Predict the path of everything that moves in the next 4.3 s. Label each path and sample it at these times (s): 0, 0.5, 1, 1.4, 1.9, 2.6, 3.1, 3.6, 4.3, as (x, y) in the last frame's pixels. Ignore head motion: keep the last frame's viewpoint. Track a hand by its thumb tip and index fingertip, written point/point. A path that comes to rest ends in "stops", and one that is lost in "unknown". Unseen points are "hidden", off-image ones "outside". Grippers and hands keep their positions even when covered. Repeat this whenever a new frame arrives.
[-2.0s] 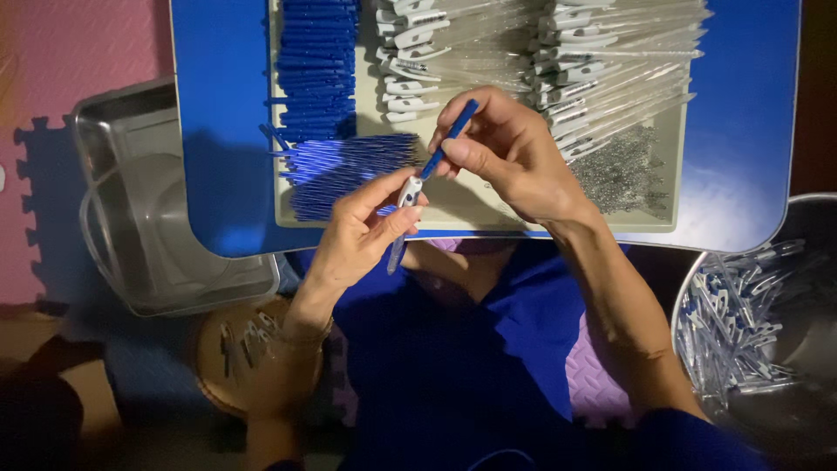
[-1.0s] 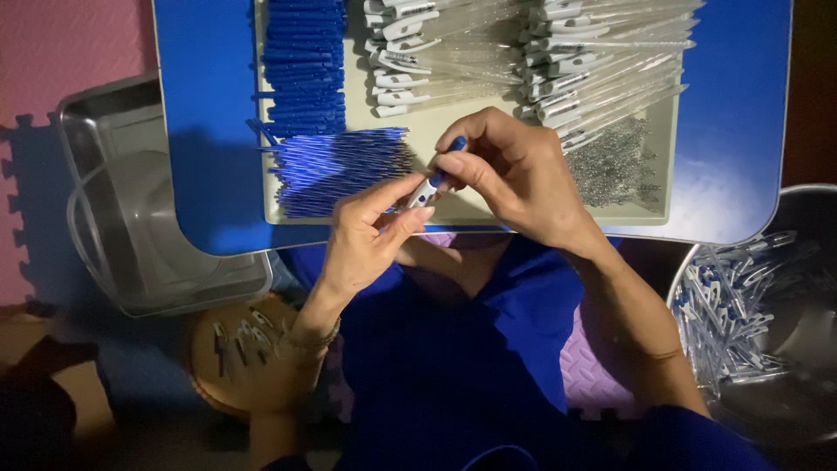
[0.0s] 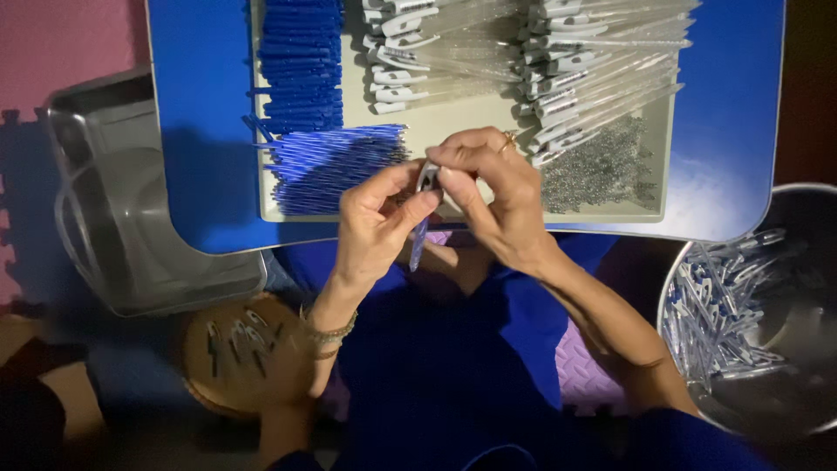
clear pen barrel with white clip: (422, 216) (427, 189) (438, 197) (449, 194) (801, 254) hidden hidden hidden hidden
blue pen plunger: (431, 150) (412, 144) (416, 158) (434, 148) hidden hidden hidden hidden hidden
thin blue ink refill: hidden hidden hidden hidden hidden hidden hidden (347, 151) (330, 165)
left hand: (440, 199)/(438, 170) (432, 179)/(415, 131) (426, 174)/(422, 132) (451, 195)/(451, 155) (360, 189)/(360, 158) (293, 194)/(290, 177) (306, 152)/(308, 138) (318, 164)/(322, 154) (328, 158)/(337, 151)
right hand: (446, 171)/(433, 154) (435, 240)/(438, 176) (452, 240)/(445, 214) (457, 239)/(446, 226) (760, 283)/(765, 280) (463, 130)/(462, 119) (382, 154)/(394, 139) (387, 154)/(394, 150) (486, 160)/(489, 157)

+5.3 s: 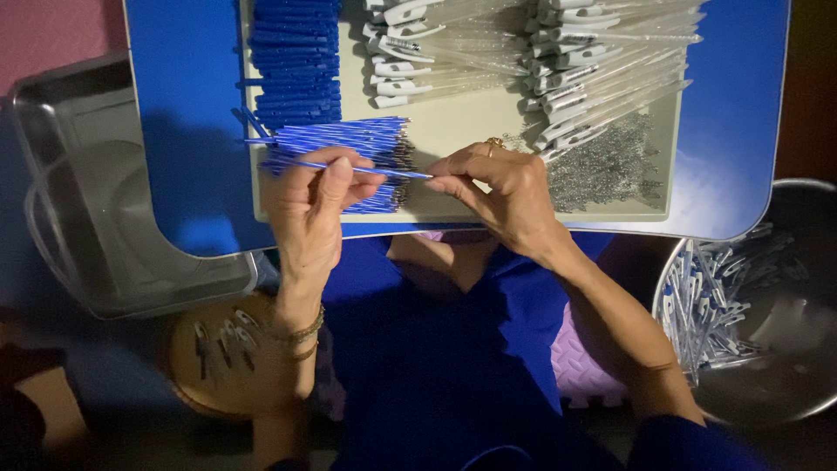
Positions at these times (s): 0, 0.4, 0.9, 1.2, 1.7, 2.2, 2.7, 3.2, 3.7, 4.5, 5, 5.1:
thin blue ink refill: (353, 170) (324, 189) (269, 186) (256, 169) (273, 160) (272, 160) hidden hidden hidden hidden hidden hidden
clear pen barrel with white clip: (437, 96) (437, 96) (428, 103) (437, 106) (403, 150) (399, 167) (267, 161) (253, 199) (284, 169) (421, 201) (436, 210) (432, 214)
blue pen plunger: hidden hidden hidden hidden hidden hidden hidden hidden (350, 155) (504, 105) (501, 142) (489, 152)
left hand: (341, 162)/(354, 154) (313, 186)/(325, 162) (243, 185)/(239, 154) (245, 167)/(239, 134) (266, 158)/(257, 124) (251, 147)/(242, 116) (301, 164)/(267, 121) (242, 170)/(239, 132) (321, 151)/(316, 141) (431, 192)/(441, 147) (442, 204)/(466, 170) (440, 207)/(464, 173)
right hand: (432, 183)/(433, 178) (380, 199)/(392, 183) (475, 102)/(440, 79) (484, 123)/(449, 99) (419, 155)/(411, 145) (410, 170)/(402, 160) (322, 167)/(323, 157) (322, 116)/(329, 95) (352, 167)/(352, 149) (481, 133)/(498, 89) (475, 174)/(483, 152) (465, 183)/(475, 162)

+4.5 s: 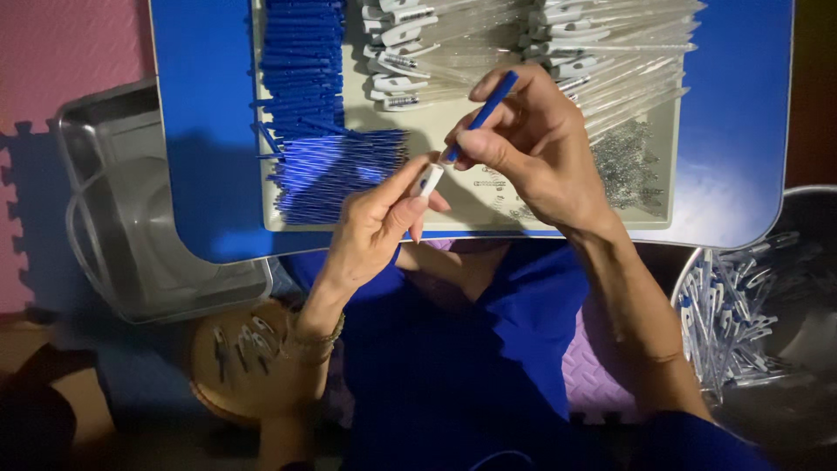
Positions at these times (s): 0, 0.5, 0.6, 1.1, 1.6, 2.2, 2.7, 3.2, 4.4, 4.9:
clear pen barrel with white clip: (412, 207) (425, 215) (422, 219) (424, 224) (424, 225) (438, 226) (434, 231) stops
blue pen plunger: (481, 115) (483, 149) (473, 159) (468, 176) (455, 181) hidden hidden (472, 173) (469, 184) (507, 171)
left hand: (422, 198)/(432, 156) (431, 209)/(456, 177) (429, 213)/(455, 180) (426, 219)/(453, 184) (424, 212)/(454, 192) (445, 199)/(469, 230) (440, 197)/(462, 232) (438, 197)/(468, 230) (440, 208)/(469, 198) (445, 225)/(473, 197)
right hand: (461, 142)/(476, 100) (458, 180)/(467, 160) (450, 189)/(460, 169) (468, 175)/(459, 162) (459, 187)/(458, 158) (465, 180)/(464, 175) (462, 183)/(465, 172) (476, 144)/(481, 139) (463, 184)/(468, 179) (542, 128)/(540, 136)

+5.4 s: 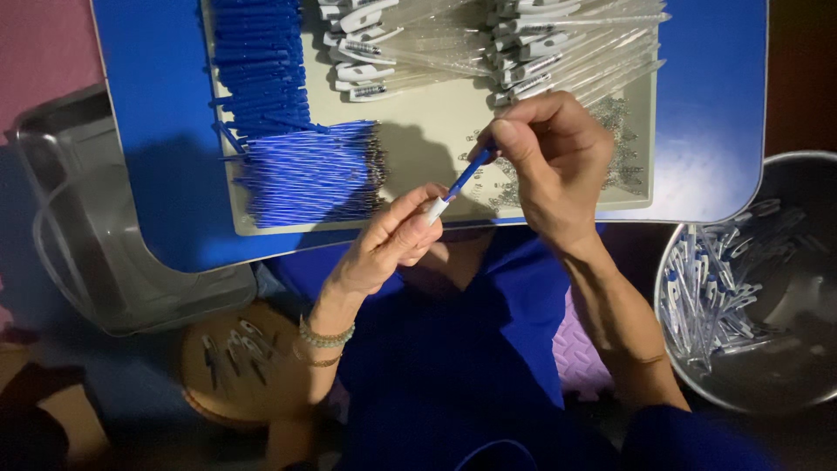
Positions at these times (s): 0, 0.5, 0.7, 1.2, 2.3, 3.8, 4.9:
clear pen barrel with white clip: (417, 229) (412, 233) (409, 234) (411, 231) (410, 232) (431, 213) (490, 261)
blue pen plunger: (472, 169) (489, 149) (499, 142) (455, 177) (458, 179) (425, 141) hidden
left hand: (428, 221)/(451, 202) (422, 222)/(445, 204) (416, 223)/(439, 202) (412, 219)/(436, 189) (414, 220)/(436, 189) (422, 178)/(446, 148) (505, 245)/(527, 220)
right hand: (501, 121)/(508, 123) (529, 105)/(528, 113) (536, 98)/(536, 106) (472, 138)/(481, 141) (454, 176)/(447, 154) (449, 230)/(448, 193) (529, 237)/(529, 204)

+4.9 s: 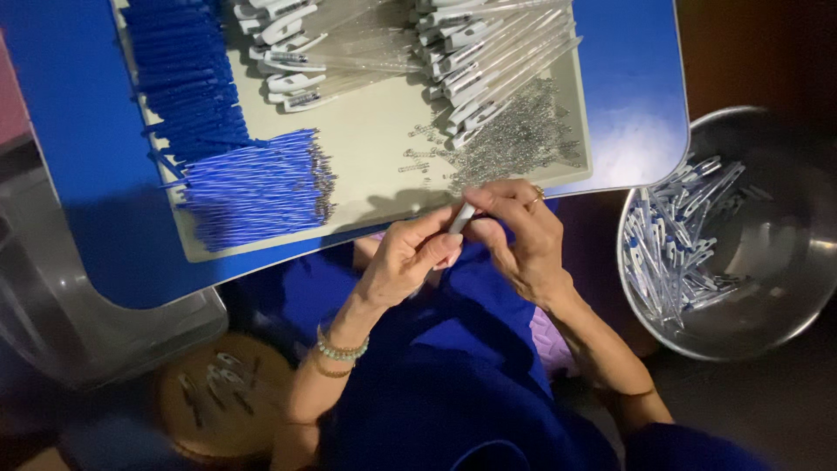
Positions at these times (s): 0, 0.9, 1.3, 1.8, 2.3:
clear pen barrel with white clip: (442, 249) (751, 196) hidden hidden hidden
left hand: (456, 231)/(473, 205) (454, 243)/(445, 189) (283, 202)/(274, 176) (238, 153)/(234, 141) (227, 144)/(217, 131)
right hand: (474, 220)/(470, 188) (693, 221)/(707, 211) (625, 178)/(635, 162) (390, 82)/(383, 63) (382, 126)/(387, 117)

